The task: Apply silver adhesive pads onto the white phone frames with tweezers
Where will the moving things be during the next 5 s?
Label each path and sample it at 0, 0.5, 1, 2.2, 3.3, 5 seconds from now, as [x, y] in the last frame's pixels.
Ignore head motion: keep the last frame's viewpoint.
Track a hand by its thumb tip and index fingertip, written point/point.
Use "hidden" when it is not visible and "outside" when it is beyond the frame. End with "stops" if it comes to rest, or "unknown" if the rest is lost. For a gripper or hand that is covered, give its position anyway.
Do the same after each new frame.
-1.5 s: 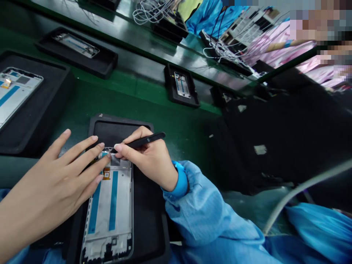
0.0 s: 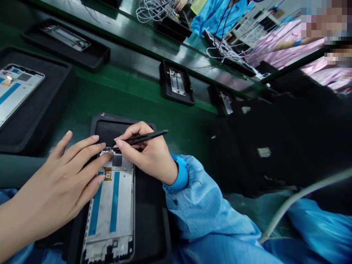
black tweezers: [143, 138] [138, 138] [132, 137] [155, 126] hidden [226, 129]
black tray with white phone frame: [177, 83] [177, 83] [177, 83] [177, 83] [162, 74] [179, 116]
left hand: [100, 177]/[113, 156] [100, 177]/[114, 155] [99, 177]/[114, 154] [109, 155]/[111, 148] [90, 120]/[88, 101] [88, 106]/[90, 89]
right hand: [116, 143]/[123, 140] [113, 144]/[118, 142] [112, 141]/[118, 140] [145, 124]/[139, 123] [165, 75]/[170, 78] [201, 130]/[209, 137]

